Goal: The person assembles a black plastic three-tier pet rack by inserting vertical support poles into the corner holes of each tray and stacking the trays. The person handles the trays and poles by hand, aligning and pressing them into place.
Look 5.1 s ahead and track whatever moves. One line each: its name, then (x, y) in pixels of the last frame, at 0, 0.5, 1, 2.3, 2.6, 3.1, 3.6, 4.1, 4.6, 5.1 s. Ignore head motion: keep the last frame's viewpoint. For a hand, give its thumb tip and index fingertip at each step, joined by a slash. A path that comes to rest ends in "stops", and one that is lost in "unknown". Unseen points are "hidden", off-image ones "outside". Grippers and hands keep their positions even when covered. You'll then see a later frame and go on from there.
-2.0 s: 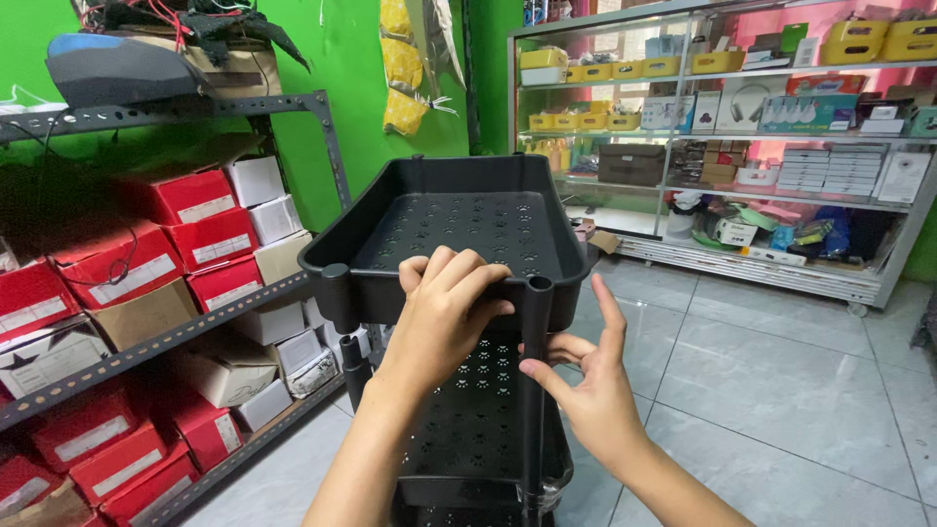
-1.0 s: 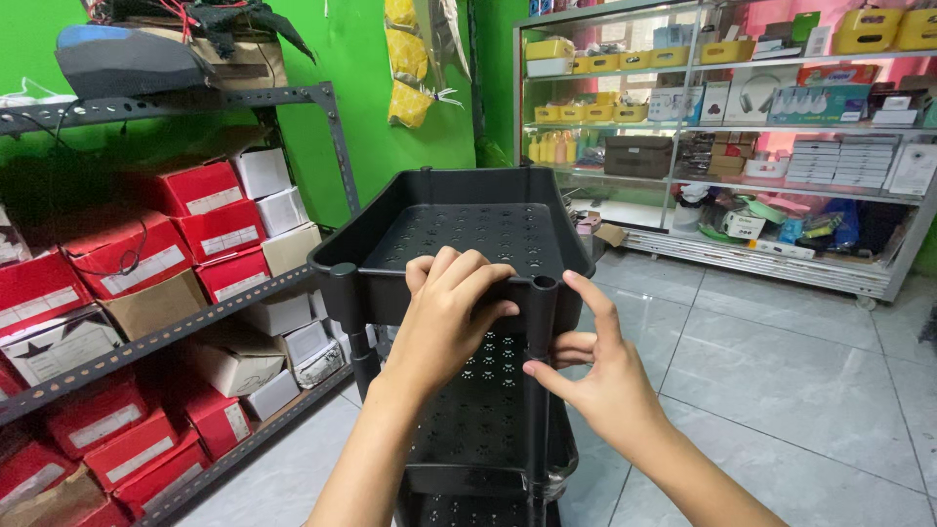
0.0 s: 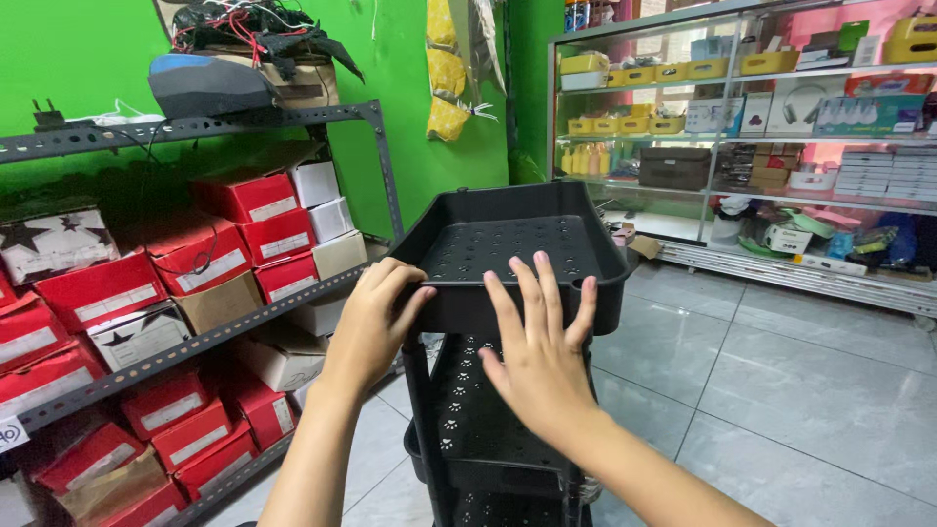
black plastic tiered rack: (490, 340) (503, 338) (529, 338) (530, 345) (527, 344) (525, 346) (521, 347) (539, 344) (541, 336) (522, 334)
left hand: (430, 294)/(421, 281) (449, 295)/(438, 283) (493, 309)/(484, 296) (511, 334)/(487, 313) (511, 333)/(487, 313) (508, 339)/(486, 315) (466, 325)/(454, 297) (528, 330)/(500, 301) (539, 308)/(523, 274) (511, 296)/(503, 274)
right hand: (482, 353)/(493, 276) (508, 341)/(515, 280) (545, 344)/(561, 278) (551, 321)/(527, 290) (545, 320)/(515, 299) (540, 327)/(513, 303) (496, 374)/(524, 297) (559, 371)/(590, 293) (554, 369)/(589, 302) (543, 353)/(553, 304)

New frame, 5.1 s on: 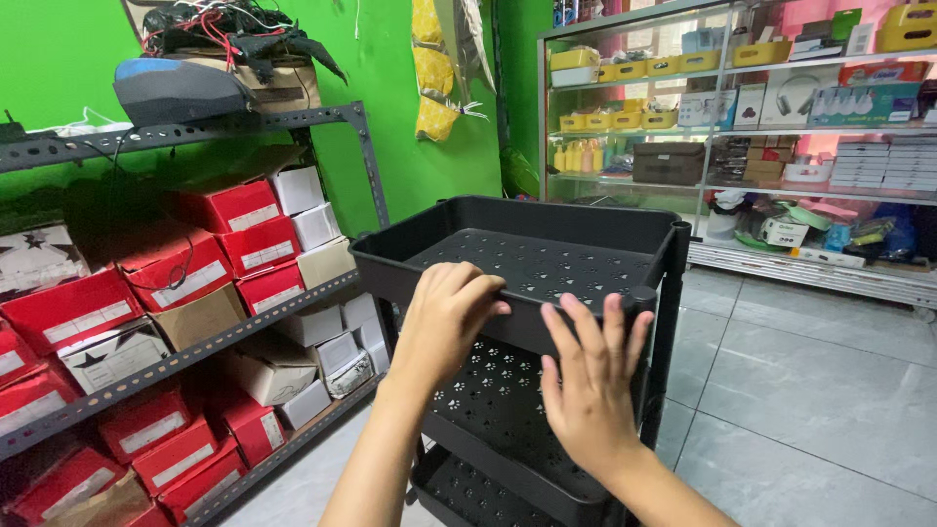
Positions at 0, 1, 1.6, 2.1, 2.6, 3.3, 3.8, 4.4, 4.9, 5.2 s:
black plastic tiered rack: (520, 344) (516, 346) (528, 342) (529, 350) (531, 347) (542, 344) (534, 344) (517, 342) stops
left hand: (508, 306)/(499, 282) (482, 297)/(467, 273) (499, 308)/(492, 285) (464, 312)/(457, 296) (424, 332)/(403, 310) (543, 331)/(527, 314) (489, 333)/(500, 299) (462, 348)/(483, 307) (464, 350)/(485, 311) (467, 326)/(480, 301)
right hand: (542, 362)/(550, 312) (521, 346)/(531, 279) (542, 332)/(543, 281) (556, 320)/(557, 277) (449, 330)/(451, 304) (553, 317)/(561, 303) (553, 311)/(533, 300) (526, 331)/(501, 310) (529, 334)/(505, 313) (519, 336)/(508, 320)

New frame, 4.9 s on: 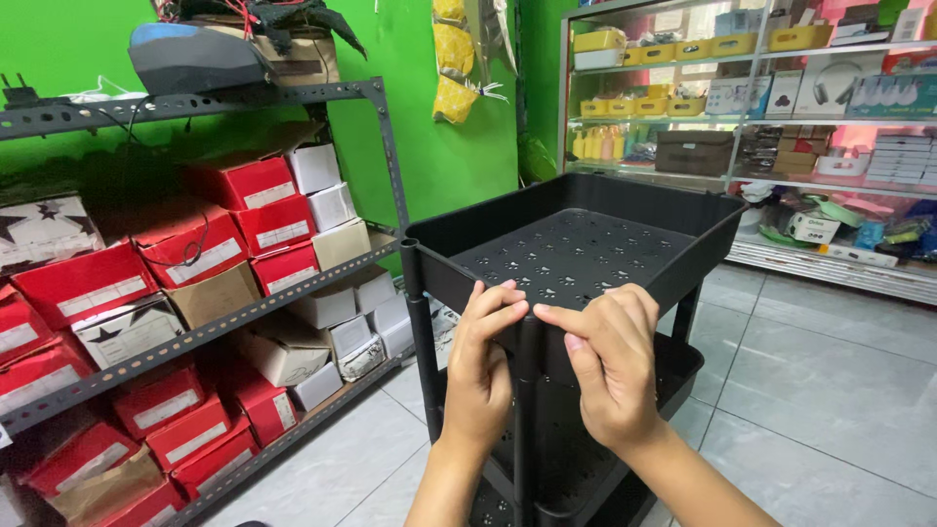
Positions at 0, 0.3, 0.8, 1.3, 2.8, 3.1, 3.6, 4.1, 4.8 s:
black plastic tiered rack: (556, 340) (558, 345) (574, 354) (586, 352) (567, 340) (561, 340) (545, 347) (540, 343) (550, 351)
left hand: (494, 347)/(521, 307) (500, 322)/(517, 296) (532, 308)/(532, 295) (605, 304)/(593, 298) (530, 318)/(556, 278) (507, 315)/(515, 283) (487, 328)/(482, 300) (490, 337)/(486, 312) (480, 326)/(472, 310)
right hand: (574, 335)/(546, 311) (560, 337)/(548, 319) (598, 331)/(584, 320) (677, 313)/(665, 302) (608, 300)/(608, 276) (610, 293)/(601, 283) (532, 317)/(504, 296) (533, 325)/(506, 305) (529, 319)/(502, 309)

